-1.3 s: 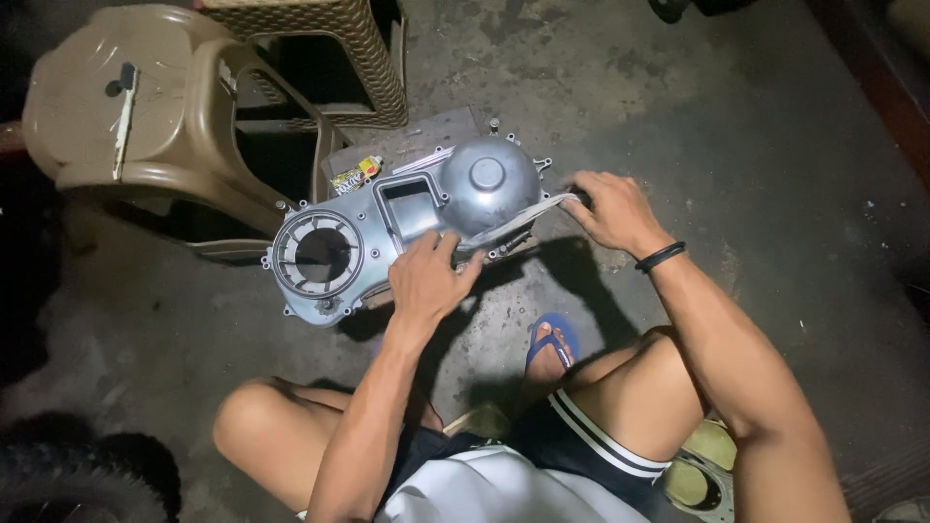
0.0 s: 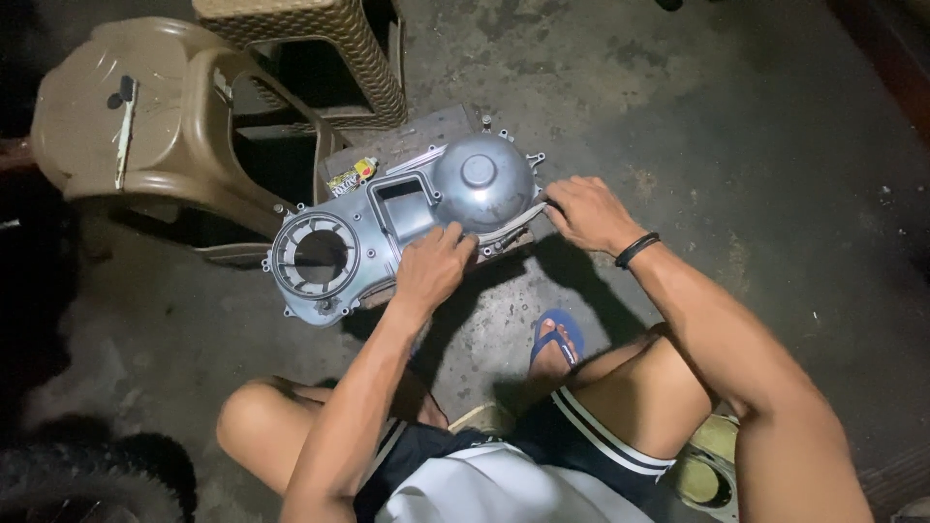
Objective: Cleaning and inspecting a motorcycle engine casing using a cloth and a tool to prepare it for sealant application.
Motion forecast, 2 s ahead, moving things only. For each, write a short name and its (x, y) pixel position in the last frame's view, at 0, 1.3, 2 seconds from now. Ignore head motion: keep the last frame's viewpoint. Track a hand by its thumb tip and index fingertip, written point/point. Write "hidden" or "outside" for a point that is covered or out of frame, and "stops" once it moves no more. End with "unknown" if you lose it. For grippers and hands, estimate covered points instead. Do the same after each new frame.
right hand: (548, 209)/(553, 206) (540, 211)/(544, 226) (541, 204)/(558, 197)

